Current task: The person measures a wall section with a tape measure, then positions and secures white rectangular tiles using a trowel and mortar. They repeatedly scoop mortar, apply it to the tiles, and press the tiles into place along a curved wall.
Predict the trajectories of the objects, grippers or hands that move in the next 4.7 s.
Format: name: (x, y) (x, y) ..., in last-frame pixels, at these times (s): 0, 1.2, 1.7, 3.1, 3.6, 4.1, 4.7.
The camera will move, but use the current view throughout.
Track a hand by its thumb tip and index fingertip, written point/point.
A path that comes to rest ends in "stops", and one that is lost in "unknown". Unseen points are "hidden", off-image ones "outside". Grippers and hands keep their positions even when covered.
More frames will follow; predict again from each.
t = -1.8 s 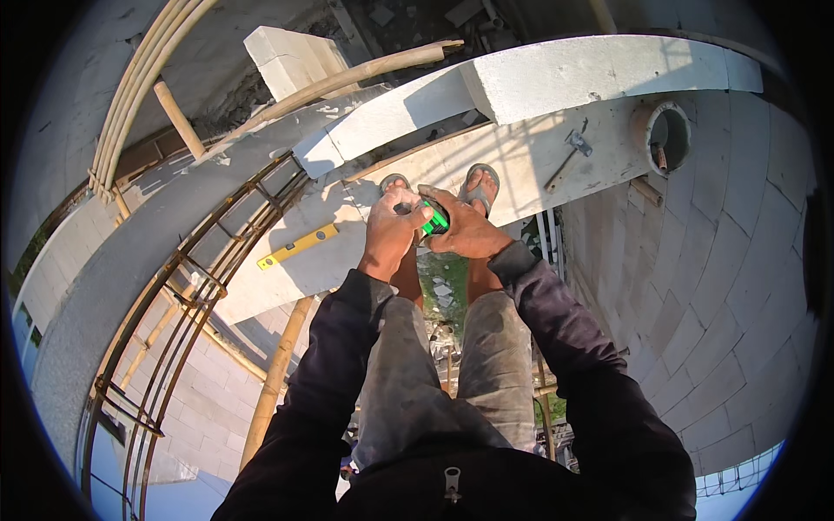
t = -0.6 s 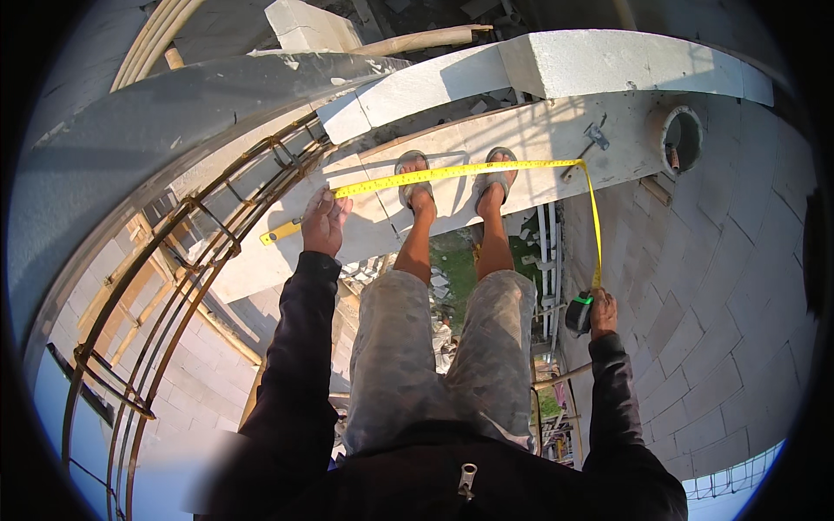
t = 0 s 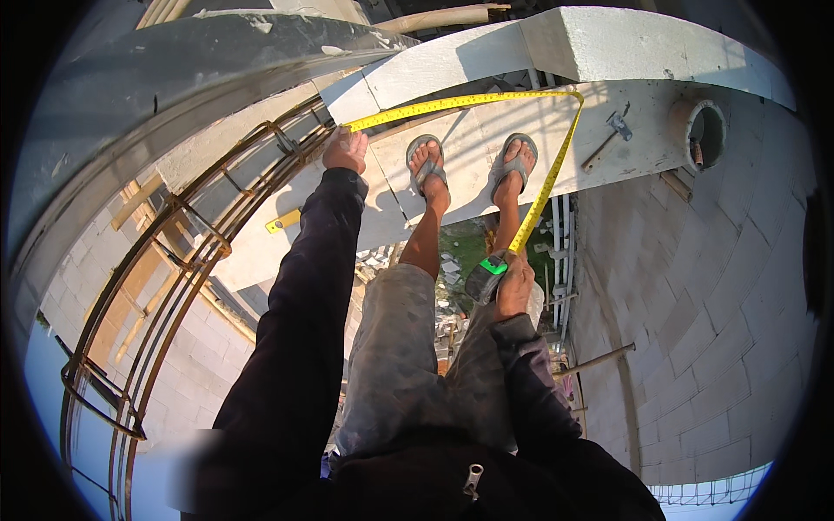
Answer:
green and black tape measure: (487, 277) (527, 304) (519, 297) (510, 241) (518, 240) (524, 244) (653, 362)
left hand: (342, 128)/(338, 123) (309, 167)/(311, 162) (307, 161)/(313, 158) (288, 158)/(288, 152) (286, 158)/(286, 153) (291, 160)/(290, 153) (307, 227)/(307, 216)
right hand: (511, 255)/(501, 255) (549, 283)/(535, 283) (547, 274)/(533, 277) (552, 220)/(540, 222) (559, 221)/(548, 223) (564, 225)/(551, 227) (647, 313)/(647, 304)

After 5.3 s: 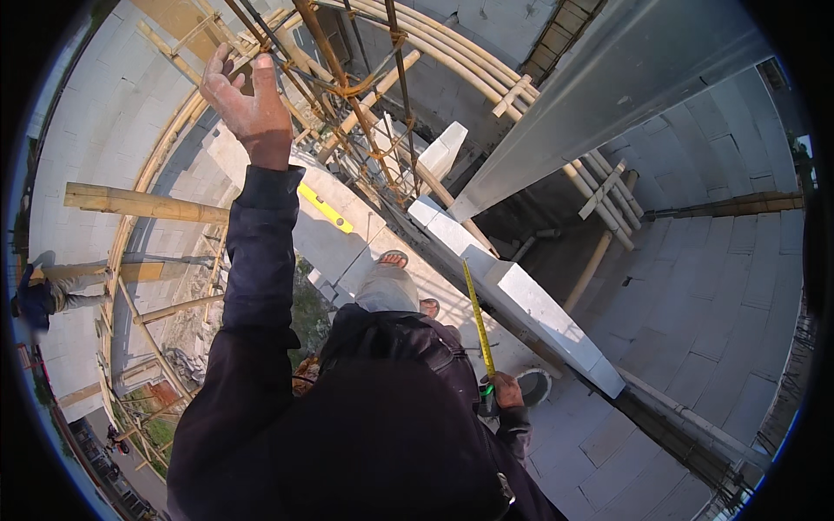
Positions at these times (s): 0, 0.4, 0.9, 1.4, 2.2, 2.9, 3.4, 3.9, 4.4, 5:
green and black tape measure: (487, 396) (487, 394) hidden hidden hidden hidden hidden (407, 366) (427, 368) (522, 409)
left hand: (265, 57)/(228, 48) outside outside outside outside outside outside outside (428, 87)/(438, 57) (549, 411)/(532, 415)
right hand: (492, 380)/(485, 382) (490, 381)/(487, 383) (473, 353)/(471, 355) (463, 331)/(462, 333) (460, 351)/(459, 352) (458, 346)/(458, 348) (447, 358)/(449, 359) (415, 359)/(418, 361) (446, 362)/(437, 368) (528, 427)/(526, 424)

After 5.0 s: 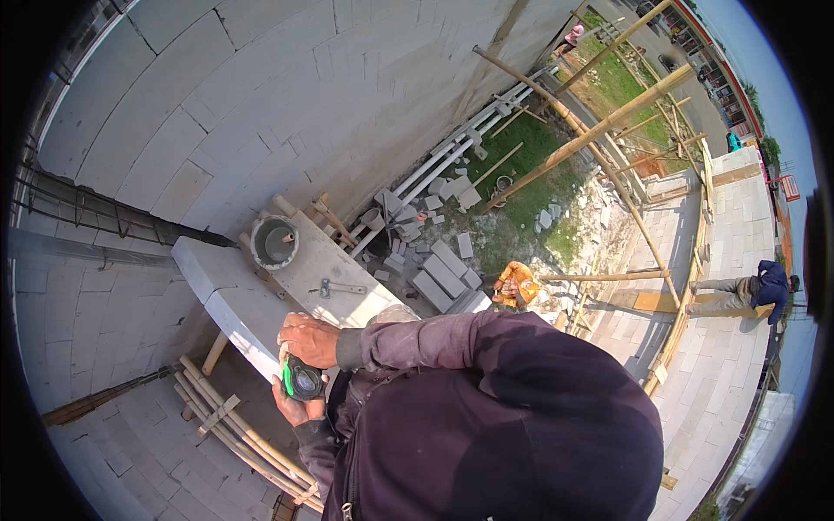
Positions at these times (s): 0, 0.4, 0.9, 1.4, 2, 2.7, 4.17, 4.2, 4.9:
green and black tape measure: (301, 379) (289, 324) (273, 297) (357, 313) (419, 342) (387, 319) (306, 265) stops
left hand: (271, 378)/(284, 353) (264, 309)/(284, 306) (264, 275)/(274, 284) (342, 286)/(353, 295) (398, 317)/(414, 325) (328, 347)/(328, 346) (233, 300)/(210, 296) (233, 300)/(210, 297) (249, 327)/(230, 324)
right hand: (289, 357)/(288, 346) (433, 290)/(432, 293) (431, 364)/(430, 366) (457, 352)/(457, 354) (404, 354)/(409, 322) (398, 327)/(399, 299) (335, 279)/(331, 268) (338, 282)/(335, 272) (350, 291)/(349, 282)

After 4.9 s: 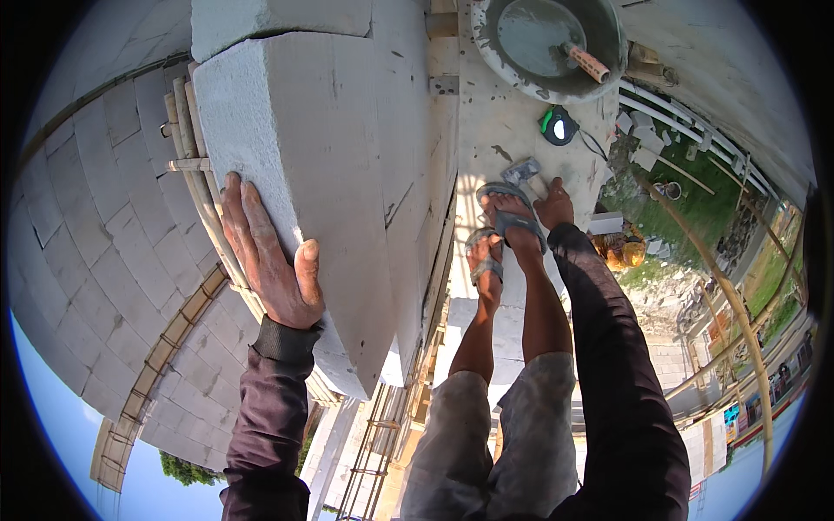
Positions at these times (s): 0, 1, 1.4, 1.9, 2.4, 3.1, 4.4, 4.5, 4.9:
small hammer with wooden handle: (533, 184) (498, 159) outside (498, 89) (474, 117) (436, 164) (338, 26) (333, 26) (285, 27)
left hand: (314, 246)/(249, 187) (343, 235)/(275, 185) (352, 225)/(288, 170) (352, 236)/(286, 177) (350, 214)/(257, 147) (381, 316)/(326, 278) (314, 336)/(319, 327) (317, 335)/(319, 328) (321, 330)/(324, 326)
right hand: (538, 202)/(549, 187) (492, 203)/(508, 194) outside (503, 148)/(520, 113) (552, 150)/(565, 129) (456, 180)/(470, 171) (343, 12)/(369, 27) (339, 10)/(364, 28) (292, 3)/(305, 23)

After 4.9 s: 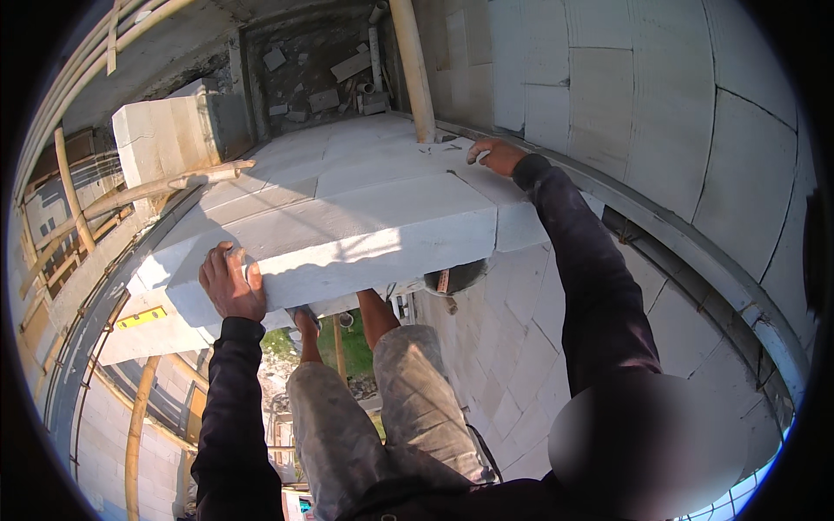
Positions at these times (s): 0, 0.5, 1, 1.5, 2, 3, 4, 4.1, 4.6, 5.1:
small hammer with wooden handle: (472, 150) (506, 229) (494, 241) (492, 236) (407, 281) hidden hidden hidden hidden hidden
left hand: (254, 263)/(239, 250) (249, 264)/(237, 252) (247, 263)/(234, 251) (256, 258)/(240, 247) (281, 314)/(264, 301) (292, 451)/(295, 449) (461, 464)/(461, 442) (450, 459)/(450, 438) (430, 452)/(428, 436) unknown
right hand: (487, 161)/(470, 164) (507, 258)/(504, 222) (481, 272)/(498, 230) (484, 272)/(492, 233) (416, 272)/(424, 260) (315, 328)/(302, 316) (149, 418)/(145, 403) (166, 474)/(159, 461) outside (234, 516)/(232, 507)

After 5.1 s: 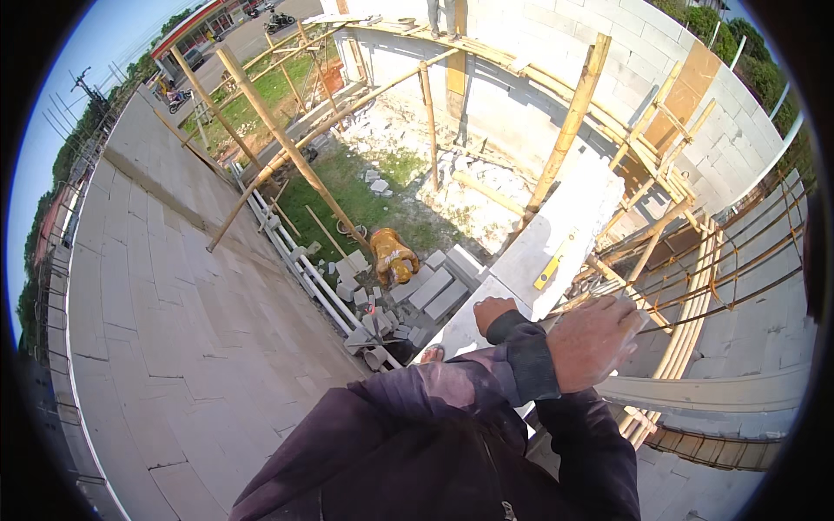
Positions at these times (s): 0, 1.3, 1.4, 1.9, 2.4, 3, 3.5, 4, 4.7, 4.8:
left hand: (623, 346)/(637, 316) (591, 477)/(616, 462) (581, 482)/(607, 468) (557, 474)/(581, 463) (561, 471)/(587, 459) (569, 465)/(593, 454) (483, 321)/(500, 301) (352, 394)/(351, 395) (349, 379)/(349, 377) (349, 380)/(350, 378)
right hand: (483, 319)/(482, 316) (518, 382)/(524, 378) (518, 389)/(523, 387) (511, 405)/(514, 404) (680, 363)/(682, 366) (472, 395)/(475, 393) (520, 426)/(517, 428) (536, 424)/(536, 431) (531, 407)/(530, 409) (526, 410)/(525, 413)

